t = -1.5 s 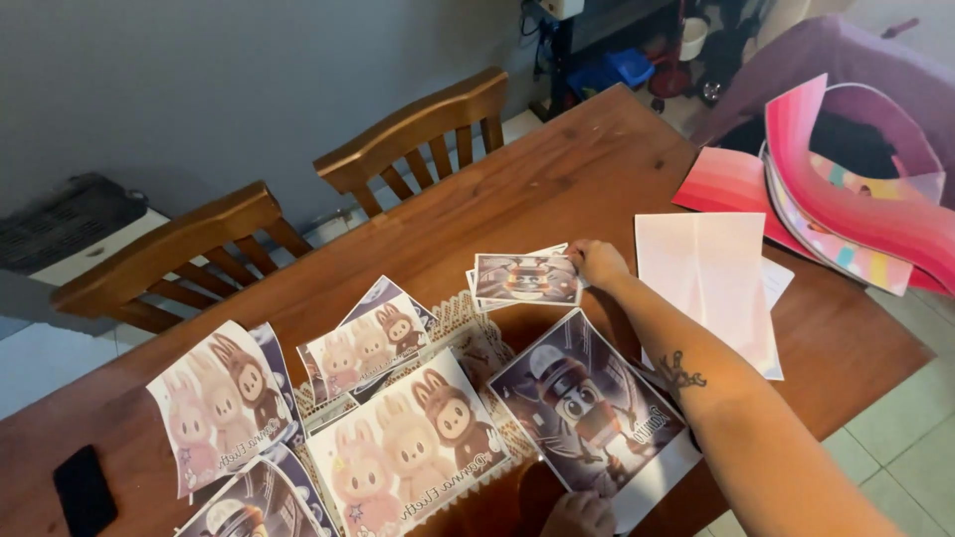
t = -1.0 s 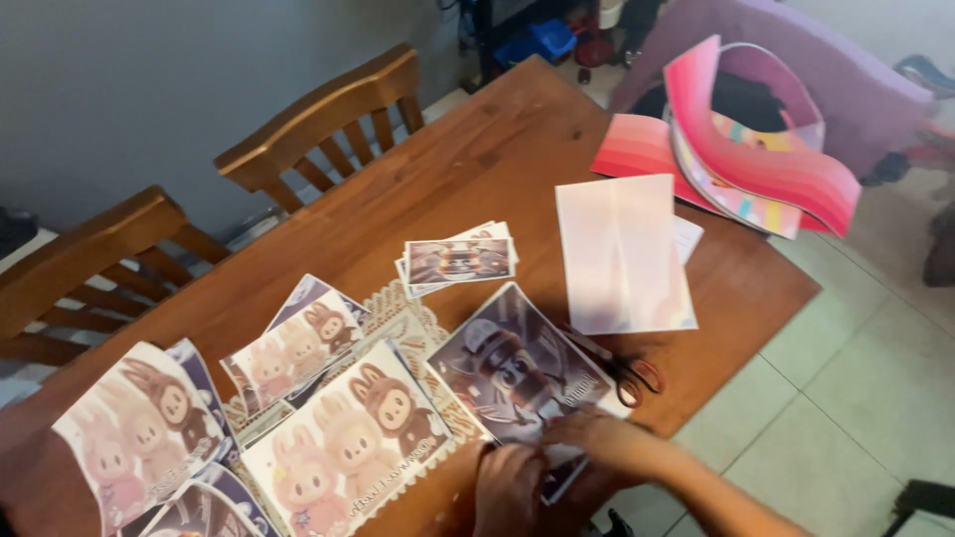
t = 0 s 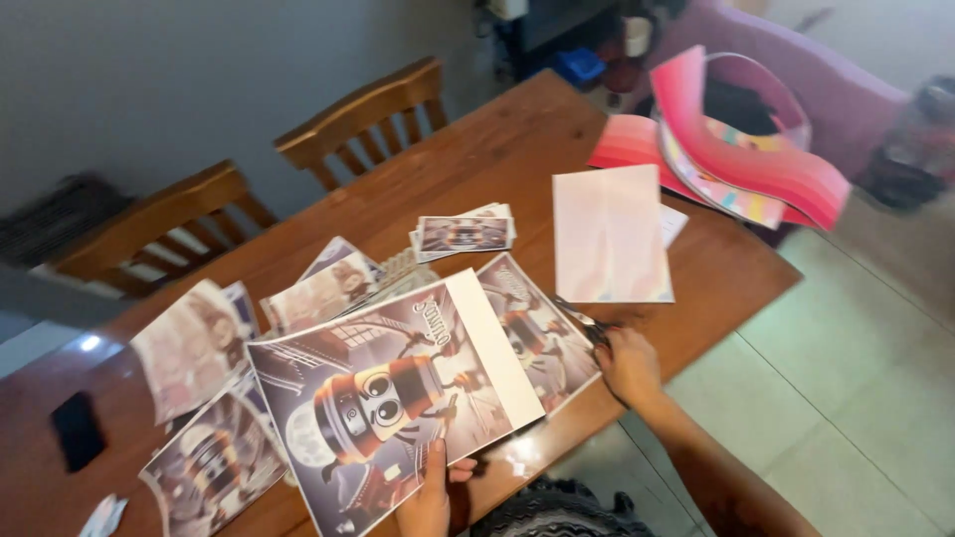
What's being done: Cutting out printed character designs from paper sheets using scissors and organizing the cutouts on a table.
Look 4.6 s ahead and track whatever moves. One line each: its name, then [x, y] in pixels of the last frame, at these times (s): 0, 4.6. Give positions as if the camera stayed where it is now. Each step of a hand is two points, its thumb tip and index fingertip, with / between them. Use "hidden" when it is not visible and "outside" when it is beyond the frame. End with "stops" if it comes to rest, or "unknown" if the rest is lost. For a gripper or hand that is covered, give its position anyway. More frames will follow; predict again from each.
black and red scissors: [592, 330] [490, 451]
right hand: [599, 348]/[603, 335] [481, 491]/[515, 490]

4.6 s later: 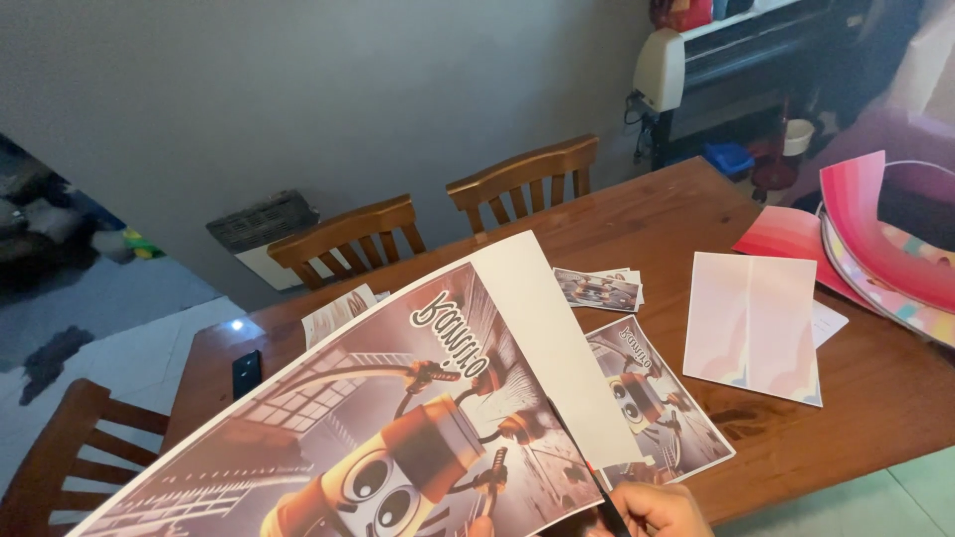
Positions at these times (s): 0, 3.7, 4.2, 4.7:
black and red scissors: [600, 492] [645, 473] [656, 443] [640, 473]
right hand: [584, 529]/outside [578, 465]/[572, 433] [599, 466]/[590, 433] [633, 488]/[644, 512]

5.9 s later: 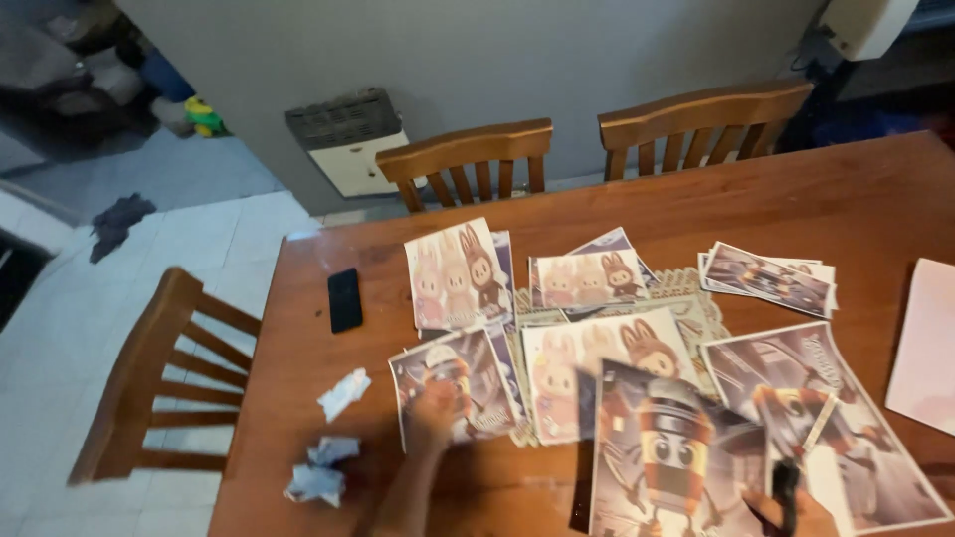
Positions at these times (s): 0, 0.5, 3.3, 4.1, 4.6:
black and red scissors: [792, 465] outside [791, 530] outside outside
large ninja coffee cup print: [675, 455] [705, 485] [690, 452] [528, 436] [552, 460]
wide white paper strip: [828, 485] outside [826, 535] [821, 507] outside
left hand: [450, 387]/[457, 391] [364, 306]/[337, 302] [557, 454]/[555, 411] [526, 509]/[518, 532] outside
right hand: [754, 513]/[744, 486] outside [716, 526]/[715, 495] outside outside

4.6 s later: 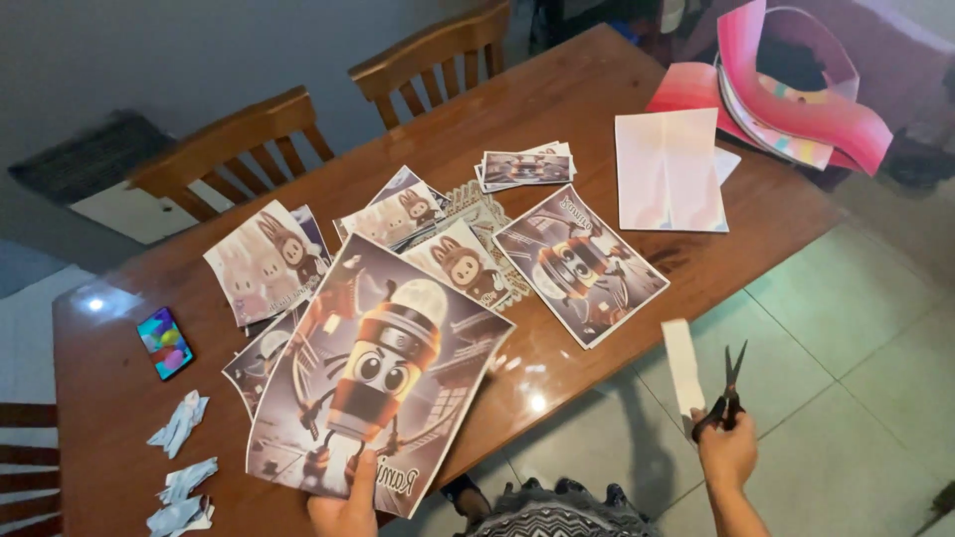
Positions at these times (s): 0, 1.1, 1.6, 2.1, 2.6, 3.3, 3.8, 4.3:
black and red scissors: [728, 397] [516, 370] [483, 458] [473, 460] [473, 459] [480, 454] [485, 445] [488, 429]
large ninja coffee cup print: [379, 376] [369, 412] [187, 466] [184, 475] [183, 476] [183, 486] [173, 500] [178, 494]
wide white paper strip: [683, 370] [576, 493] hidden hidden hidden hidden hidden hidden
left hand: [368, 452]/[363, 462] [432, 447]/[459, 475] [345, 450]/[399, 463] [348, 464]/[404, 476] [350, 461]/[401, 476] [356, 460]/[409, 480] [353, 466]/[409, 481] [363, 463]/[414, 477]
right hand: [691, 409]/[717, 416] [499, 410]/[504, 409] [486, 519]/[492, 505] [464, 520]/[475, 504] [466, 528]/[478, 505] [469, 516]/[488, 497] [475, 503]/[498, 494] [483, 489]/[522, 481]

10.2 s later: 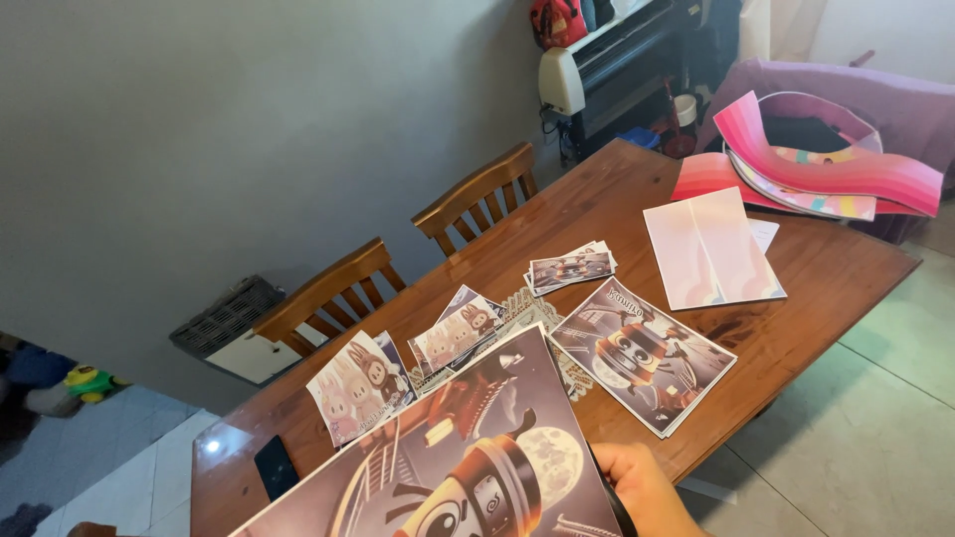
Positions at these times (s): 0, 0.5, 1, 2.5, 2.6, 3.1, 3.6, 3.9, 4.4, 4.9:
black and red scissors: [615, 504] [620, 506] [686, 432] [677, 482] [688, 466] [772, 396] [779, 379] [820, 506] [838, 497] [786, 500]
large ninja coffee cup print: hidden hidden [582, 477] [349, 379] [351, 384] stops
large ninja coffee cup print: [642, 354] [642, 354] [642, 354] [642, 354] [642, 354] [642, 354] [642, 354] [641, 338] [690, 365] [692, 476]
right hand: [548, 514]/[549, 496] [544, 527]/[537, 485] [662, 459]/[676, 467] [651, 484]/[663, 499] [664, 473]/[691, 501] [739, 406]/[754, 408] [737, 375]/[756, 392] [782, 507]/[799, 511] [808, 499]/[789, 509] [758, 513]/[753, 506]

